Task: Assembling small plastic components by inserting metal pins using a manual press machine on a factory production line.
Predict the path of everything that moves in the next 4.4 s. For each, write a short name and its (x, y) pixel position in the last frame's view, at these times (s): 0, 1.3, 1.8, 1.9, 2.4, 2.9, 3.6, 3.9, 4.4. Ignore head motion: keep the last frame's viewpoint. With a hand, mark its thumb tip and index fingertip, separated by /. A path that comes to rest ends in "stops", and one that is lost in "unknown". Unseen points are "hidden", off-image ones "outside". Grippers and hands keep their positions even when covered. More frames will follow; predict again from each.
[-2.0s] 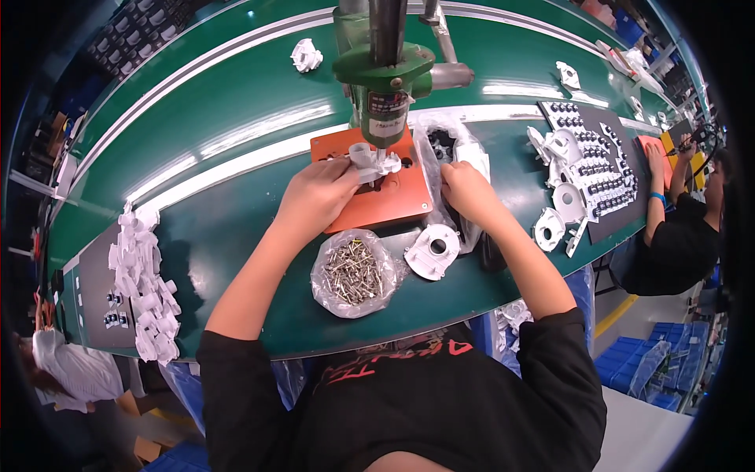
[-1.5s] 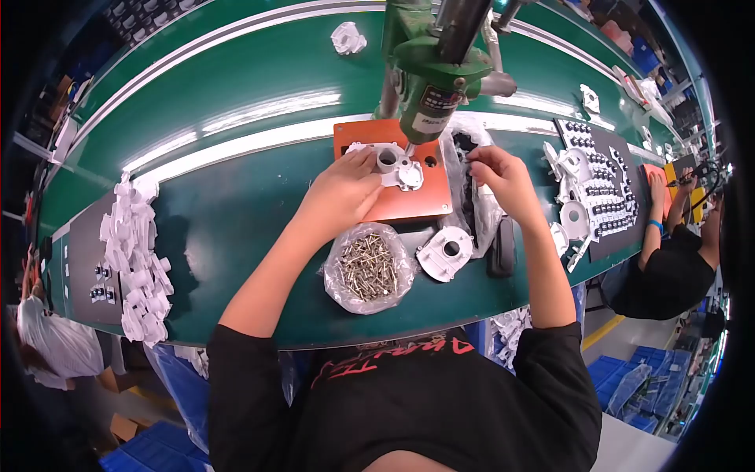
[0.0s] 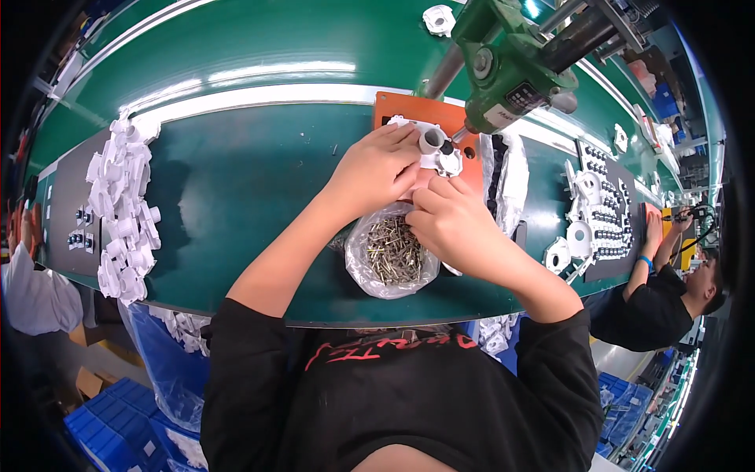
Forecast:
white plastic housing assembly: (432, 146) (434, 145) (440, 150) (416, 145) (445, 151) (456, 152) (392, 57) (455, 38) (455, 38)
press lever handle: hidden hidden (578, 9) outside (646, 138) (623, 92) hidden hidden hidden
white plastic cover plate: (557, 255) (557, 255) (557, 255) (557, 255) (557, 255) (557, 255) (559, 257) (550, 240) (533, 234)
metal pin: (407, 222) (451, 145) hidden hidden hidden hidden hidden hidden hidden
left hand: (414, 165)/(417, 150) (415, 165)/(411, 159) (417, 165)/(420, 153) (420, 165)/(420, 155) (415, 163)/(416, 151) (414, 161)/(419, 139) (379, 71)/(370, 55) (291, 93)/(269, 61) (106, 263)/(96, 263)
right hand: (420, 228)/(420, 221) (452, 149)/(454, 139) (592, 36)/(583, 27) (613, 1)/outside (666, 322)/(662, 285) (665, 84)/(658, 58) (539, 271)/(555, 242) (539, 248)/(551, 226) (541, 255)/(535, 210)

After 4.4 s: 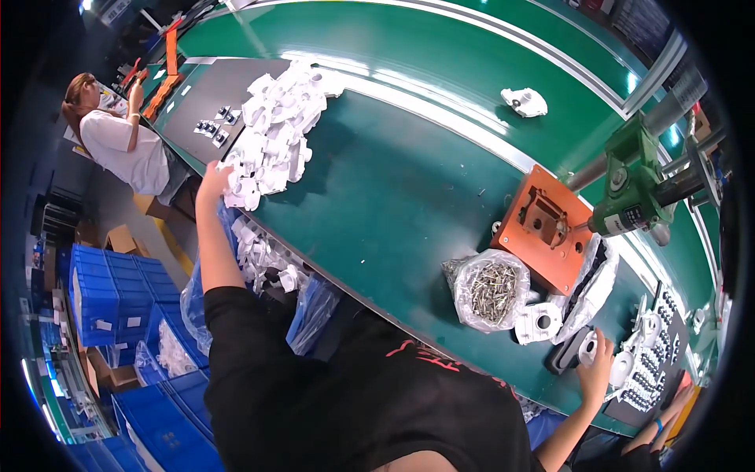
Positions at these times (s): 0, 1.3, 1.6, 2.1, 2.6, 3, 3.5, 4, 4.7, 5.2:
white plastic cover plate: (589, 348) (602, 342) (611, 344) (567, 263) (595, 280) (613, 277) (571, 240) (562, 238) stops
white plastic housing with tube: hidden (262, 145) (255, 147) (565, 246) (577, 272) (606, 263) (567, 225) (558, 224) stops
small black plastic part: hidden hidden hidden hidden hidden hidden hidden hidden (602, 245) (567, 233)
left hand: (228, 163)/(216, 157) (273, 152)/(278, 139) (246, 127)/(248, 113) (576, 237)/(575, 216) (594, 251)/(600, 217) (586, 290)/(593, 264) (549, 240)/(550, 233) (534, 234)/(545, 231) (529, 240)/(536, 233) (530, 237)/(538, 231)
right hand: (584, 370)/(601, 329) (610, 366)/(605, 316) (613, 369)/(615, 318) (535, 298)/(580, 243) (532, 301)/(606, 237) (626, 328)/(629, 257) (605, 263)/(610, 252) (589, 258)/(593, 254) (603, 249)/(601, 239) (568, 245)/(573, 240)

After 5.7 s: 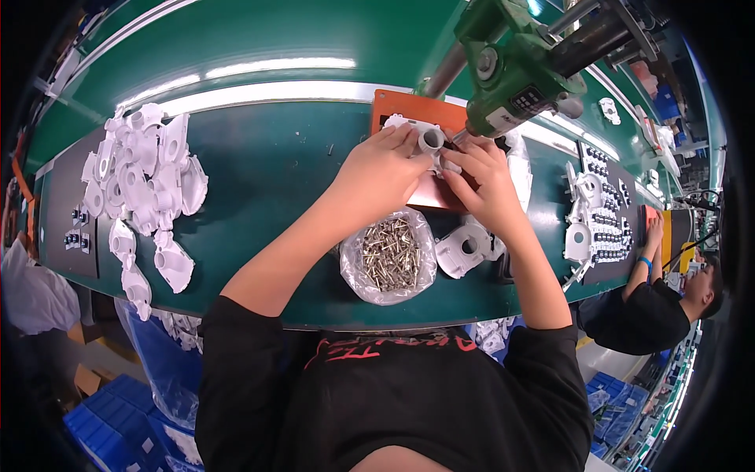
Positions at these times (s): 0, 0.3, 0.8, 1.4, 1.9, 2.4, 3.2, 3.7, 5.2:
press lever handle: hidden hidden hidden hidden hidden hidden (638, 90) (643, 210) (574, 65)
white plastic cover plate: (434, 156) (436, 159) (433, 161) (437, 161) (434, 157) (430, 158) (459, 162) (468, 171) (444, 59)
white plastic housing with tube: (431, 143) (429, 145) (426, 146) (430, 145) (427, 141) (424, 142) (449, 148) (459, 156) (445, 67)
white plastic cover plate: (577, 242) (577, 242) (577, 242) (577, 242) (577, 242) (577, 242) (577, 242) hidden (512, 224)
white plastic housing with tube: (173, 263) (173, 263) (173, 263) (173, 263) (173, 263) (173, 263) (173, 263) (173, 263) (186, 273)
metal pin: hidden hidden (383, 243) (465, 158) (450, 144) hidden hidden hidden hidden
left hand: (410, 171)/(417, 158) (409, 171)/(416, 156) (412, 168)/(415, 155) (411, 170)/(415, 157) (410, 171)/(413, 158) (409, 170)/(415, 156) (413, 171)/(417, 161) (381, 158)/(387, 138) (181, 254)/(168, 256)
right hand: (452, 173)/(450, 157) (420, 245)/(416, 237) (392, 250)/(390, 240) (472, 163)/(470, 160) (455, 148)/(456, 140) (492, 125)/(492, 107) (717, 204)/(710, 204) (652, 338)/(636, 276) (544, 225)/(538, 205)

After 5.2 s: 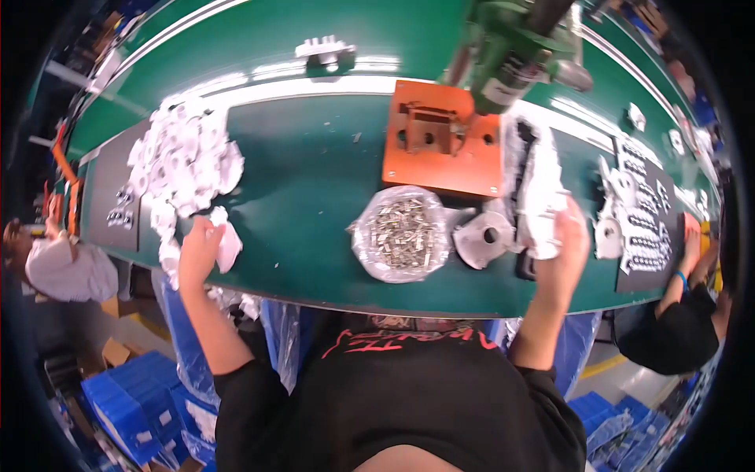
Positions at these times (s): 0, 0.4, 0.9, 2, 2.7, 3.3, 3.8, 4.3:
white plastic cover plate: (543, 218) (514, 216) (490, 174) (464, 137) (462, 144) stops
white plastic housing with tube: (224, 242) (481, 220) (465, 154) (456, 124) (454, 129) stops
small black plastic part: hidden hidden hidden hidden (538, 203) (481, 134) (475, 134) (472, 134)
left hand: (221, 225)/(210, 226) (449, 229)/(470, 180) (463, 175)/(461, 106) (442, 146)/(446, 137) (441, 157)/(439, 147) (440, 159)/(443, 149) stops
right hand: (575, 221)/(571, 200) (552, 199)/(522, 153) (518, 165)/(501, 138) (522, 213)/(523, 210) (544, 203)/(543, 205) (485, 139)/(485, 131) (477, 141)/(481, 134) (474, 167)/(474, 156)

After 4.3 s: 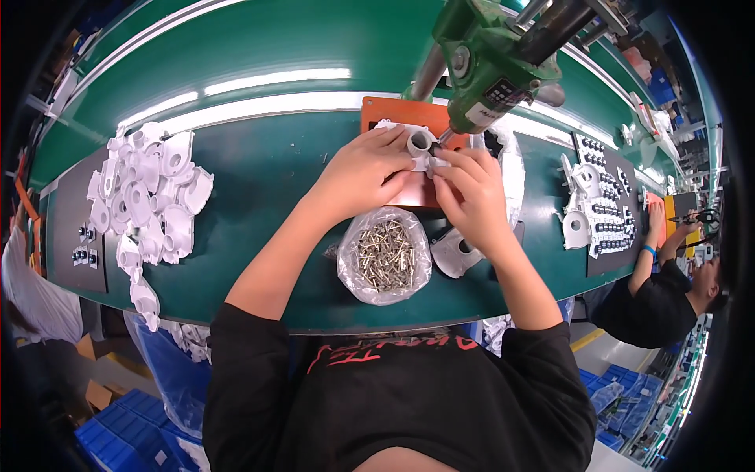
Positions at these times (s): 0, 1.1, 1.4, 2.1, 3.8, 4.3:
metal pin: hidden hidden (396, 237) (450, 148) hidden hidden
right hand: (440, 180)/(439, 170) (408, 241)/(410, 232) (404, 239)/(406, 232) (457, 149)/(453, 146) (487, 122)/(483, 115) unknown

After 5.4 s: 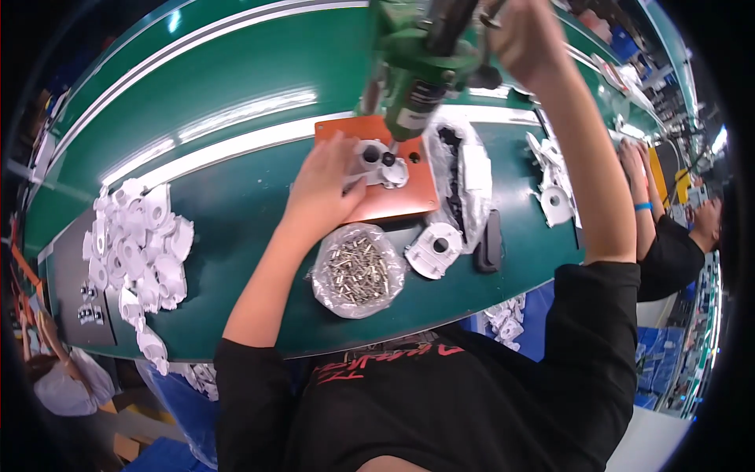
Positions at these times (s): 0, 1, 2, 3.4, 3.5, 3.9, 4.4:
white plastic cover plate: (383, 169) (299, 66) stops
white plastic housing with tube: (372, 158) (305, 74) stops
white plastic cover plate: (556, 205) (524, 211) (426, 237) (391, 166) (389, 168) (384, 167) (367, 169)
white plastic housing with tube: (151, 347) (151, 347) (302, 248) (378, 154) (377, 156) (372, 156) (364, 161)
left hand: (362, 182)/(354, 155) (237, 145)/(214, 131) (283, 233)/(283, 219) (359, 180)/(364, 171) (360, 183)/(363, 174) (360, 182)/(356, 173) (332, 115)/(331, 104)
right hand: outside (531, 214)/(535, 203) (419, 277)/(436, 185) (486, 205)/(478, 210) (484, 205)/(476, 210) (478, 200)/(474, 200) (450, 210)/(451, 197)

